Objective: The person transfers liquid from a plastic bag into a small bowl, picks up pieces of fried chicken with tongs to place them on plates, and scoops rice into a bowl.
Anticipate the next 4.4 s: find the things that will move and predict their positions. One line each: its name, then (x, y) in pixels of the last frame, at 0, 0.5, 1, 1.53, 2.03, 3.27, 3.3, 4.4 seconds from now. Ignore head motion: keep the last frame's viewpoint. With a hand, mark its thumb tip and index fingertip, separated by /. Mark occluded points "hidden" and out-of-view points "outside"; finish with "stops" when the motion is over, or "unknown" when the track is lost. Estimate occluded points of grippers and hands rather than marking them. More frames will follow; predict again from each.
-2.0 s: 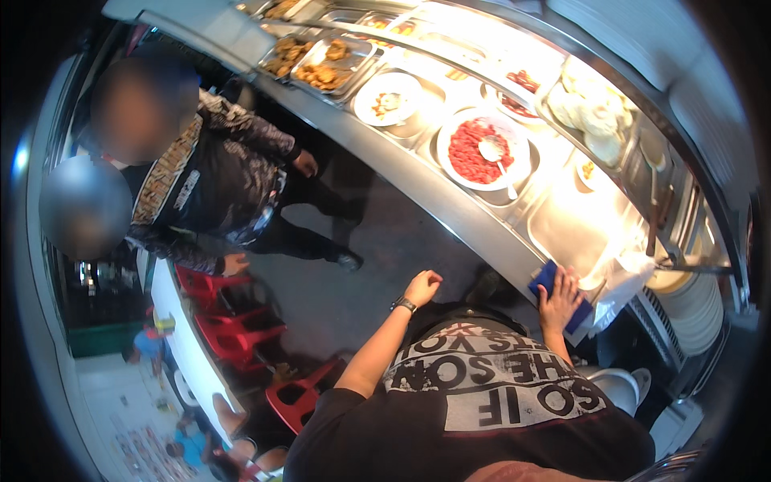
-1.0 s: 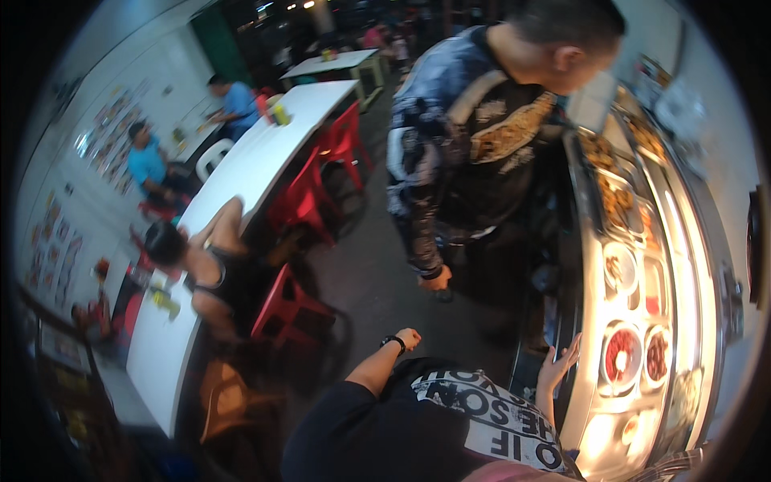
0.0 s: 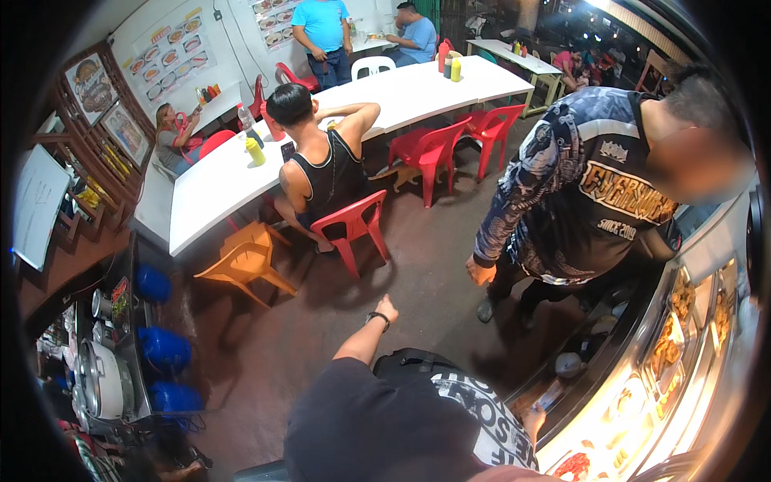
cream round plate: hidden hidden hidden hidden hidden outside outside (575, 349)
left hand: (392, 312)/(383, 292) (388, 220)/(357, 194) (224, 345)/(171, 367) (435, 303)/(430, 274) (530, 447)/(544, 447) (559, 462)/(565, 468) (560, 456)/(567, 463) (566, 308)/(564, 312)
right hand: (527, 408)/(532, 403) (541, 441)/(546, 432) (528, 442)/(534, 433) stops

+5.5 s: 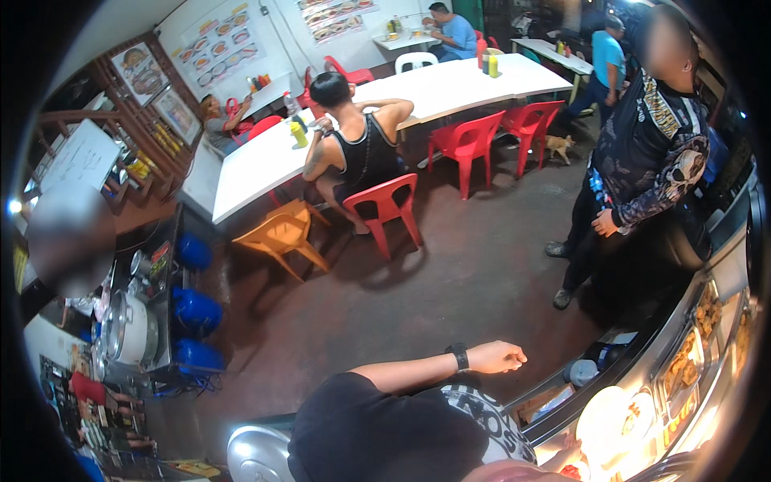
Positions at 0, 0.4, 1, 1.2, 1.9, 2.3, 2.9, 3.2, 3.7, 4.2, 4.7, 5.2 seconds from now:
left hand: (519, 363)/(524, 360) (479, 388)/(480, 378) (427, 371)/(425, 368) (431, 374)/(430, 372) (427, 375)/(425, 374) (409, 375)/(411, 374) (400, 380)/(403, 378) (419, 373)/(422, 369) (400, 382)/(399, 382) (423, 372)/(422, 370) (411, 368)/(411, 365) (514, 368)/(516, 364)
right hand: (573, 433)/(575, 436) (564, 433)/(566, 435) (555, 431)/(558, 431) (556, 431)/(560, 431) (556, 420)/(561, 419) (549, 385)/(554, 383) (545, 390)/(548, 386) (543, 408)/(545, 405) (533, 427)/(534, 424) (531, 426)/(533, 425) (529, 427)/(529, 427) (543, 422)/(545, 420)

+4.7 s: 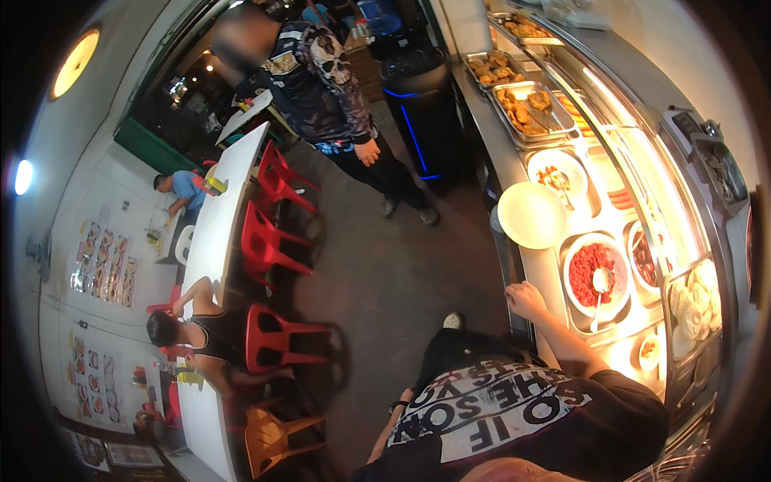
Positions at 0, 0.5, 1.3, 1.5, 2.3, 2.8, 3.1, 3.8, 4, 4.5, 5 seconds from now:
cream round plate: (532, 214) (532, 214) (484, 154) (458, 112) (454, 94) (455, 96) (458, 97) stops
metal tongs: (538, 118) (538, 118) (532, 112) (536, 116) (508, 60) (499, 58) (496, 62) (498, 57) (493, 60) (478, 50) (510, 67)
left hand: (421, 388)/(420, 387) (442, 298)/(441, 295) (465, 182)/(468, 178) (445, 146)/(446, 144) (438, 124)/(440, 126) (441, 126)/(443, 128) (445, 127)/(447, 130) stops
right hand: (510, 296)/(510, 296) (503, 283)/(502, 281) (550, 141)/(555, 127) (545, 144)/(552, 136) (516, 83)/(524, 75) (518, 73)/(519, 70) (518, 80)/(516, 74) (517, 76)/(516, 71) (512, 78)/(510, 72) (488, 71)/(491, 64) (518, 82)/(523, 92)

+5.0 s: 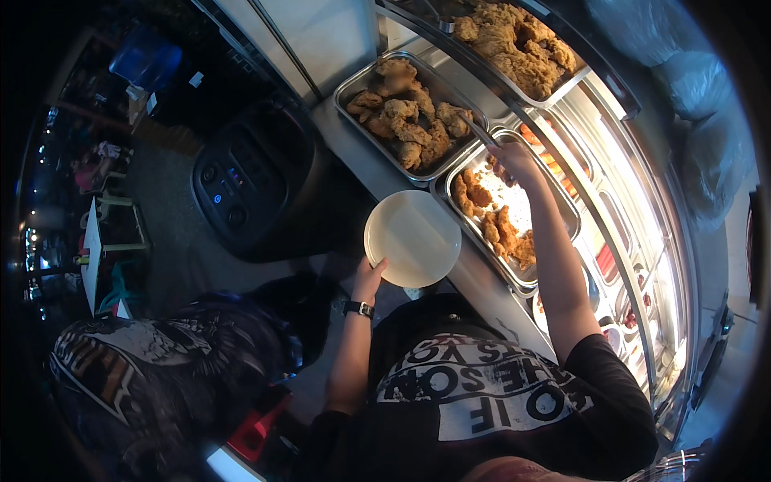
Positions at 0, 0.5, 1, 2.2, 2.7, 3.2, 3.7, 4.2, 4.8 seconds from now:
cream round plate: (412, 239) (412, 239) (412, 239) (411, 238) (409, 235) (384, 227) (465, 213) (448, 212) (452, 249)
metal tongs: (482, 134) (478, 140) (479, 147) (565, 96) (551, 86) (564, 95) (523, 182) (588, 179) (508, 62)
piece of fried chicken: hidden hidden hidden (524, 71) (506, 64) (513, 60) (459, 153) (444, 173) (437, 212)
left hand: (385, 259)/(382, 250) (384, 261)/(381, 252) (383, 261)/(381, 251) (384, 261)/(381, 252) (381, 261)/(377, 251) (351, 259)/(348, 240) (399, 234)/(404, 209) (401, 239)/(401, 216) (409, 270)/(408, 244)
right hand: (487, 147)/(495, 161) (494, 166)/(493, 144) (498, 179)/(498, 155) (608, 131)/(610, 111) (603, 130)/(604, 109) (596, 143)/(598, 128) (573, 199)/(571, 195) (596, 199)/(600, 171) (506, 78)/(521, 76)

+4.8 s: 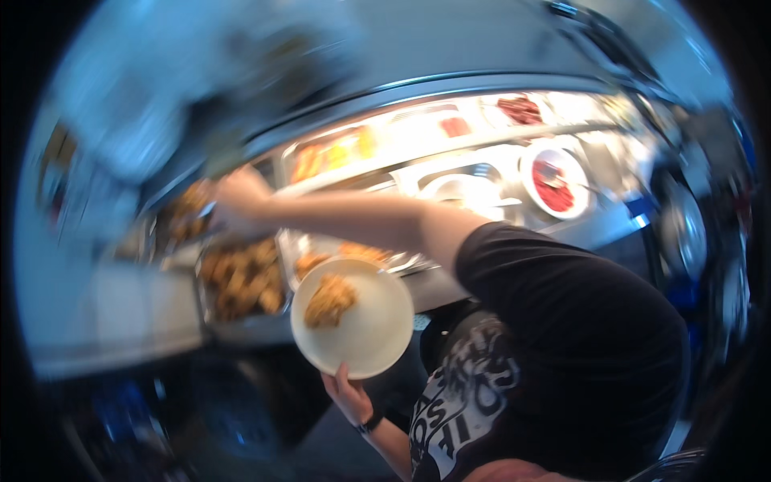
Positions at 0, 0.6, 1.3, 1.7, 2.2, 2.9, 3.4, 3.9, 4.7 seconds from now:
cream round plate: (352, 317) (482, 282) (539, 263) (536, 259) (541, 258) (542, 258) (533, 255) (551, 248) (609, 206)
cream round plate: hidden hidden hidden (649, 142) (685, 163) (601, 225) (610, 227) stops
piece of fried chicken: (330, 300) (446, 272) (505, 257) (505, 251) (511, 250) (514, 248) (499, 251) (508, 237) (579, 183)
dark-handled serving spatula: hidden hidden (644, 113) (644, 113) (644, 113) (644, 113) (646, 114) (644, 107) (656, 190)
fried egg: hidden (633, 99) (633, 99) (633, 99) (633, 99) (633, 99) (633, 99) (631, 96) (644, 201)
left hand: (345, 363)/(329, 350) (481, 315)/(462, 298) (545, 294)/(529, 286) (537, 289)/(526, 284) (534, 288)/(520, 289) (540, 290)/(531, 283) (539, 292)/(524, 282) (555, 289)/(543, 278) (600, 241)/(594, 229)
right hand: (221, 216)/(227, 196) (655, 178)/(656, 174) (646, 123)/(652, 114) (648, 124)/(652, 117) (693, 164)/(695, 167) (615, 225)/(618, 226) (658, 131)/(662, 124) (660, 120)/(657, 116) (680, 186)/(675, 182)

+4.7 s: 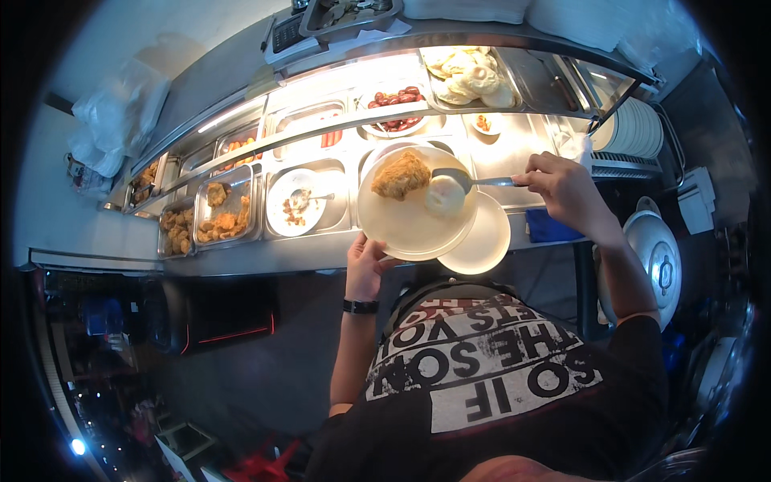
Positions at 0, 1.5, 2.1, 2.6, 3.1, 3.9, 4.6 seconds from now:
cream round plate: (417, 202) (454, 164) (440, 177) (369, 249) (372, 246) (370, 249) (362, 245)
piece of fried chicken: (400, 175) (440, 138) (425, 148) (350, 234) (355, 238) (352, 244) (347, 241)
dark-handled serving spatula: (484, 182) (524, 116) (530, 110) (488, 221) (547, 118) (526, 97) (511, 84)
fried egg: (445, 195) (481, 163) (467, 173) (388, 238) (385, 235) (379, 233) (371, 228)
fried egg: (482, 82) (479, 93) (484, 92) (457, 220) (445, 220) stops
left hand: (380, 241)/(383, 226) (417, 198)/(422, 185) (406, 218)/(408, 200) (358, 289)/(352, 275) (370, 284)/(363, 273) (375, 284)/(369, 269) (446, 342)/(444, 322)
right hand: (545, 177)/(531, 170) (548, 135)/(542, 122) (560, 129)/(552, 117) (519, 224)/(511, 216) (590, 146)/(582, 135) (643, 232)/(653, 218) (660, 251)/(661, 267)

